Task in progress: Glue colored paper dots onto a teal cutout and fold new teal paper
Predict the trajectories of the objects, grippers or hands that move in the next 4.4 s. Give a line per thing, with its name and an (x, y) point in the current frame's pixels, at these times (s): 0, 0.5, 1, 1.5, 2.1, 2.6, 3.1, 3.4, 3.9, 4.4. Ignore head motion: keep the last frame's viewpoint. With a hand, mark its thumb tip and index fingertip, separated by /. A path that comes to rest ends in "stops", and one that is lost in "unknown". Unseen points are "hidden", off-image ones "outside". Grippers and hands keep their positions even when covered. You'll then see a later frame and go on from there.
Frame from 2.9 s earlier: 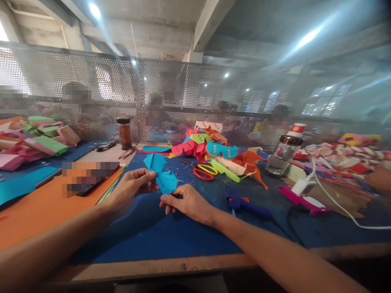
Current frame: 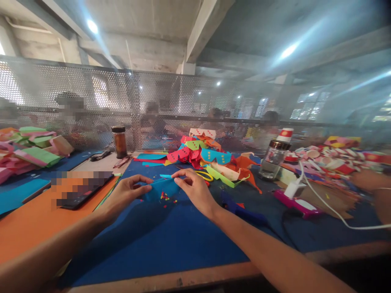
teal paper cutout: (161, 188) (161, 187) (160, 187) (161, 188) (159, 187) (160, 190) (159, 189) (152, 183) (146, 181) (147, 183)
blue hot glue gun: (238, 211) (238, 211) (238, 211) (238, 211) (238, 211) (238, 211) (234, 203) (210, 173) (184, 182) (181, 188)
left hand: (153, 186)/(153, 184) (152, 183)/(152, 187) (153, 183)/(152, 185) (154, 185)/(153, 186) (153, 184)/(150, 187) (155, 187)/(149, 188) (153, 185)/(150, 188) (145, 181)/(142, 184) (141, 178)/(139, 182) (142, 180)/(140, 183)
right hand: (176, 178)/(173, 178) (176, 178)/(174, 179) (178, 178)/(174, 178) (178, 179)/(174, 178) (198, 177)/(193, 170) (250, 223)/(241, 207) (236, 208)/(229, 194) (203, 181)/(200, 180) (180, 189)/(185, 191) (177, 192)/(188, 197)

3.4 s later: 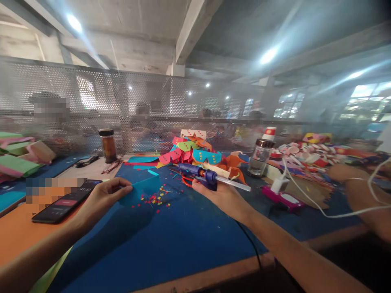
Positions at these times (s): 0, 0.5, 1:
blue hot glue gun: (200, 175) (175, 185) (171, 192)
right hand: (194, 183)/(191, 182) (171, 193)/(176, 195) (168, 197)/(179, 201)

